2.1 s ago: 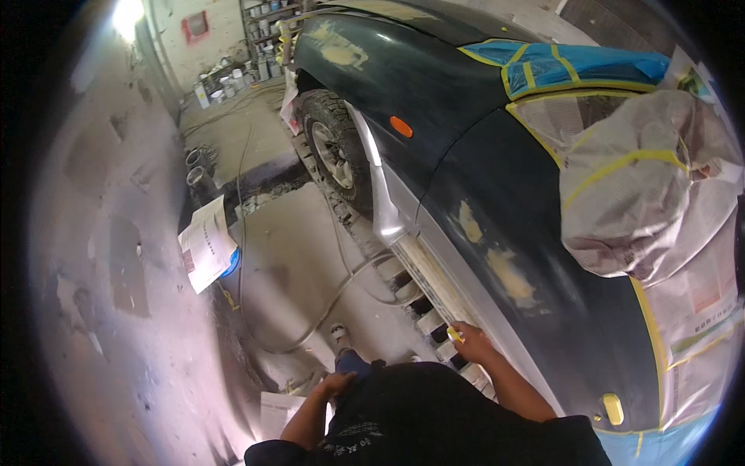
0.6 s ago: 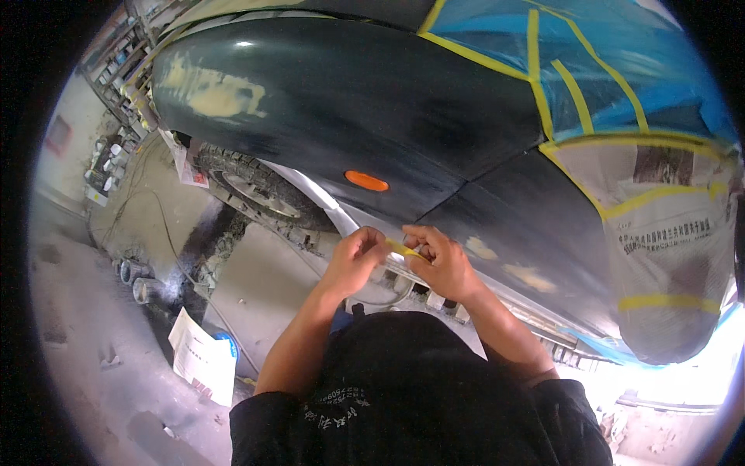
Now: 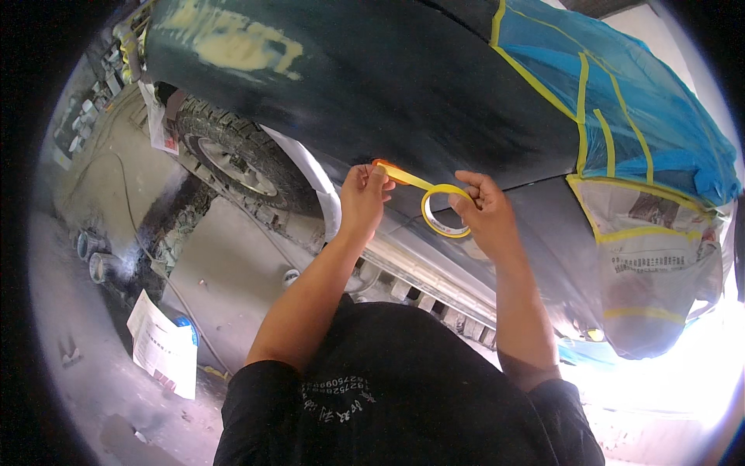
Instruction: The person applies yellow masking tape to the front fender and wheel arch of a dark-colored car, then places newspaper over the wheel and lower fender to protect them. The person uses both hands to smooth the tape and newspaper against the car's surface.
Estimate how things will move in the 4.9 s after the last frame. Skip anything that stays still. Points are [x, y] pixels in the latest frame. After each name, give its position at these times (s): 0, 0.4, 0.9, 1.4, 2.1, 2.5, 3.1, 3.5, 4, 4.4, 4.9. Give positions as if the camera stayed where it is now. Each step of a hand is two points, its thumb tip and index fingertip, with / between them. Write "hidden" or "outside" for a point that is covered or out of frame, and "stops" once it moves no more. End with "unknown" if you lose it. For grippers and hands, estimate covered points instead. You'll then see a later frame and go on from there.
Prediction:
roll of yellow masking tape: [448, 211] [447, 210] [447, 209] [445, 208] [445, 207] [445, 207] [443, 209] [449, 212] [442, 221] [424, 219] [413, 218]
left hand: [380, 166]/[382, 171] [382, 160]/[382, 167] [381, 159]/[386, 170] [385, 160]/[385, 168] [387, 159]/[384, 170] [391, 162]/[384, 172] [408, 174]/[396, 183] [402, 173]/[394, 184] [400, 173]/[389, 180] [398, 174]/[386, 179] [400, 180]/[386, 186]
right hand: [451, 201]/[457, 178] [449, 196]/[457, 178] [451, 196]/[456, 179] [448, 200]/[456, 183] [447, 199]/[457, 177] [446, 201]/[456, 178] [443, 201]/[454, 177] [448, 212]/[456, 190] [448, 224]/[443, 208] [429, 223]/[425, 208] [418, 223]/[416, 203]

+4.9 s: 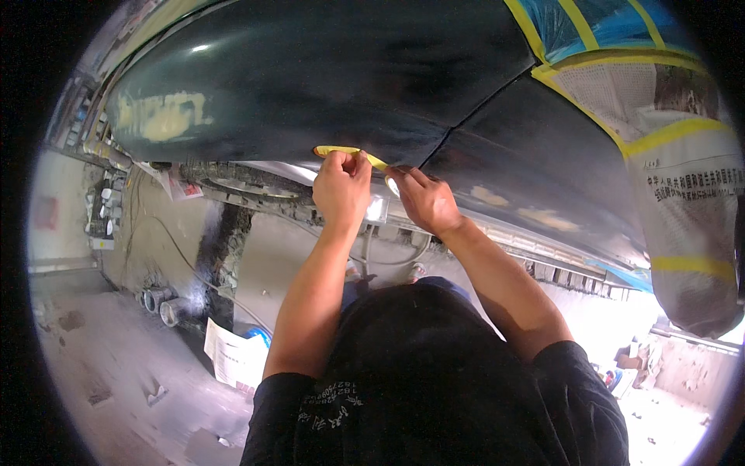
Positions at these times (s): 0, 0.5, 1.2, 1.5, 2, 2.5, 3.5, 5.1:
roll of yellow masking tape: [396, 185] [375, 195] [386, 199] [384, 201] [369, 195] [374, 201] [316, 183] [284, 176]
left hand: [362, 153]/[352, 165] [358, 156]/[345, 173] [342, 163]/[355, 153] [346, 152]/[358, 149] [343, 149]/[355, 146] [344, 147]/[358, 149] [334, 146]/[353, 145] [333, 149]/[345, 154]
right hand: [406, 188]/[392, 169] [378, 197]/[377, 174] [388, 193]/[390, 172] [388, 193]/[395, 177] [369, 191]/[383, 180] [376, 195]/[391, 183] [310, 183]/[333, 169] [287, 171]/[311, 159]

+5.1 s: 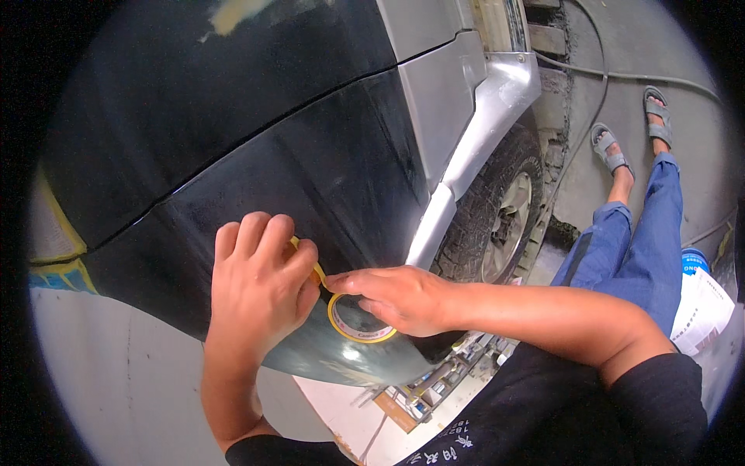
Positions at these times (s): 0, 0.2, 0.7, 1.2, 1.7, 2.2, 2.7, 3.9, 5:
roll of yellow masking tape: [363, 316] [361, 316] [360, 317] [370, 317] [384, 307] [392, 290] [376, 285] [336, 329] [268, 328]
left hand: [305, 270]/[304, 253] [300, 283]/[304, 244] [305, 244]/[287, 238] [306, 236]/[278, 214] [320, 255]/[267, 227] [405, 322]/[399, 295] [391, 298]/[387, 290] [317, 224]/[325, 216] [325, 242]/[323, 255]
right hand: [367, 303]/[336, 284] [368, 307]/[335, 283] [368, 310]/[337, 283] [374, 308]/[350, 284] [373, 291]/[357, 271] [384, 273]/[357, 250] [301, 305]/[298, 296] [304, 334]/[321, 339] [234, 330]/[254, 338]

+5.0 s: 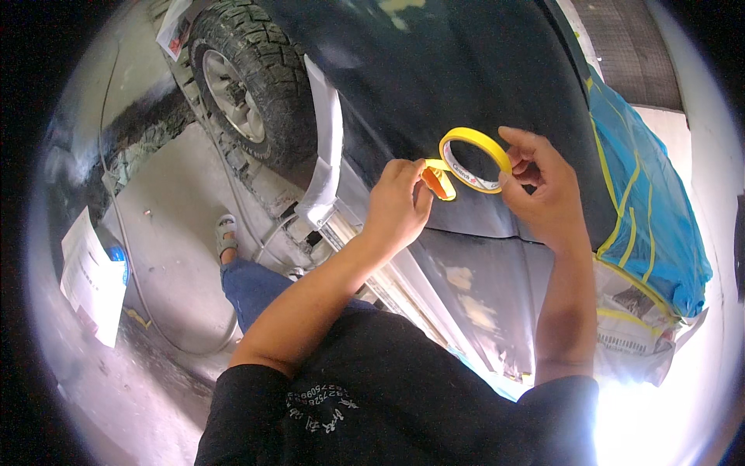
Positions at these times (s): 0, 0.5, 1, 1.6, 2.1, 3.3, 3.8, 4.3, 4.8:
roll of yellow masking tape: [475, 160] [473, 175] [463, 207] [460, 231] [443, 221] hidden [489, 262] [470, 266] [444, 260]
left hand: [420, 182]/[421, 162] [417, 187]/[427, 161] [410, 189]/[430, 165] [391, 197]/[435, 175] [375, 181]/[429, 173] [405, 171]/[432, 165] [416, 175]/[441, 163] [418, 169]/[438, 157] [416, 164]/[441, 165]
right hand: [505, 178]/[501, 133] [498, 199]/[497, 159] [467, 244]/[485, 203] [453, 249]/[478, 223] [437, 227]/[461, 201] [471, 204]/[472, 181] [488, 202]/[496, 178] [482, 211]/[495, 181] [465, 212]/[494, 187]

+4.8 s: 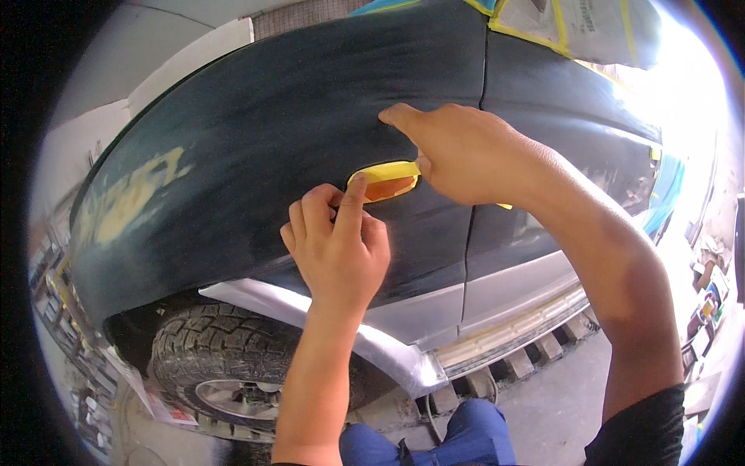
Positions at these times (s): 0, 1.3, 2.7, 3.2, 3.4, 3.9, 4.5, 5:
roll of yellow masking tape: [501, 203] [480, 231] [463, 270] [478, 281] [486, 283] [494, 285] [488, 286] [481, 283]
left hand: [358, 215]/[359, 177] [381, 195]/[404, 173] [369, 201]/[372, 177] [381, 197]/[374, 175] [377, 197]/[370, 176] [348, 219]/[347, 189] [366, 219]/[357, 181] [381, 212]/[386, 178]
right hand: [431, 159]/[400, 119] [481, 191]/[492, 155] [459, 253]/[455, 222] [473, 262]/[470, 231] [480, 265]/[476, 234] [490, 269]/[488, 236] [481, 269]/[477, 238] [474, 271]/[470, 231]

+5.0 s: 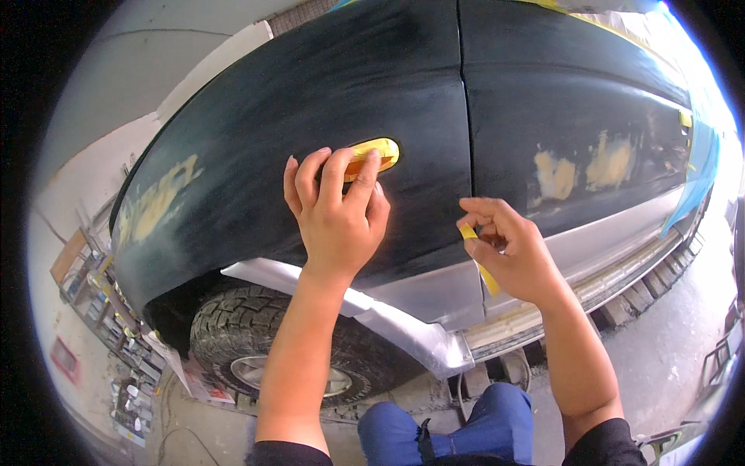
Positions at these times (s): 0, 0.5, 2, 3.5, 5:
roll of yellow masking tape: [480, 257] [427, 230] hidden hidden [460, 225]
left hand: [370, 189]/[369, 157] [408, 228]/[399, 210] [376, 215]/[371, 191] [402, 221]/[415, 172] [368, 232]/[371, 195]
right hand: [473, 244]/[465, 202] [442, 240]/[405, 169] [399, 157]/[398, 133] [459, 216]/[471, 182] [461, 234]/[459, 184]

